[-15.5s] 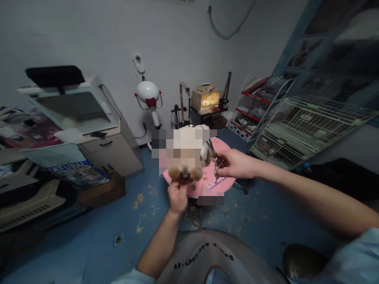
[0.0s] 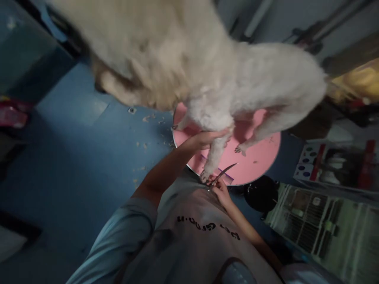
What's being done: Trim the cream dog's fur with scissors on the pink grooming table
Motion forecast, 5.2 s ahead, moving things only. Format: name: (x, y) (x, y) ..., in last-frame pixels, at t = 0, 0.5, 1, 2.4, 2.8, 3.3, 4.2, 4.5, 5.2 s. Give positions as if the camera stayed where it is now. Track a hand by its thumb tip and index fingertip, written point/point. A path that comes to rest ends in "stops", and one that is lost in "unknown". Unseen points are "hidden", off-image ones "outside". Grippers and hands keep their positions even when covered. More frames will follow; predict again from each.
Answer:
metal grooming scissors: (220, 175) (227, 189) (218, 175) (210, 182) (213, 172) (214, 174) (219, 168) (215, 165) (223, 156)
cream dog: (222, 83) (227, 74) (224, 74) (220, 83) (229, 94) (244, 92) (287, 86) (283, 80) (276, 66)
purple grooming comb: (220, 174) (220, 174) (220, 174) (220, 174) (220, 174) (223, 160) (246, 170) stops
left hand: (229, 132)/(228, 135) (231, 108)/(233, 120) (235, 110)/(236, 121) (204, 156)/(202, 161) (195, 133)/(192, 128) unknown
right hand: (208, 184)/(211, 182) (212, 197)/(211, 189) (233, 185)/(227, 177) (205, 175)/(204, 182) (219, 173)/(217, 172) (214, 173)/(210, 172) (216, 174)/(215, 171) (221, 169)/(217, 167) (232, 152)/(227, 155)

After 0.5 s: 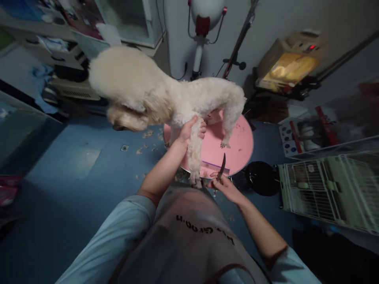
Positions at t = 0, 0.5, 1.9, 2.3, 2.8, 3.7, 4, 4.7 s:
metal grooming scissors: (220, 172) (209, 164) (208, 174) (211, 171) (212, 172) (213, 164) (208, 163) (211, 152)
cream dog: (187, 99) (185, 99) (186, 104) (194, 108) (202, 104) (221, 95) (216, 93) (208, 88)
purple grooming comb: (214, 168) (214, 168) (214, 168) (214, 168) (213, 157) (230, 155) stops
left hand: (197, 116)/(200, 121) (199, 116)/(201, 121) (196, 156)/(196, 161) (183, 142)/(179, 140) unknown
right hand: (212, 183)/(210, 178) (222, 166)/(216, 163) (201, 170)/(203, 176) (216, 170)/(214, 170) (211, 171)/(208, 172) (212, 170)/(210, 167) (214, 164)/(211, 164) (216, 147)/(214, 151)

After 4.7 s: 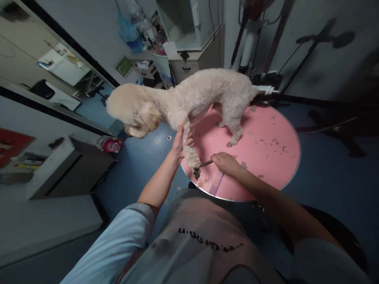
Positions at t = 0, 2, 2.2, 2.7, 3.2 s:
metal grooming scissors: (208, 163) hidden (203, 161) (208, 159) (212, 182)
cream dog: (189, 97) (191, 97) (189, 96) (185, 97) (179, 108)
left hand: (179, 123)/(188, 133) (171, 124)/(182, 132) (172, 124)/(184, 131) (176, 124)/(186, 132) (192, 140)/(189, 145)

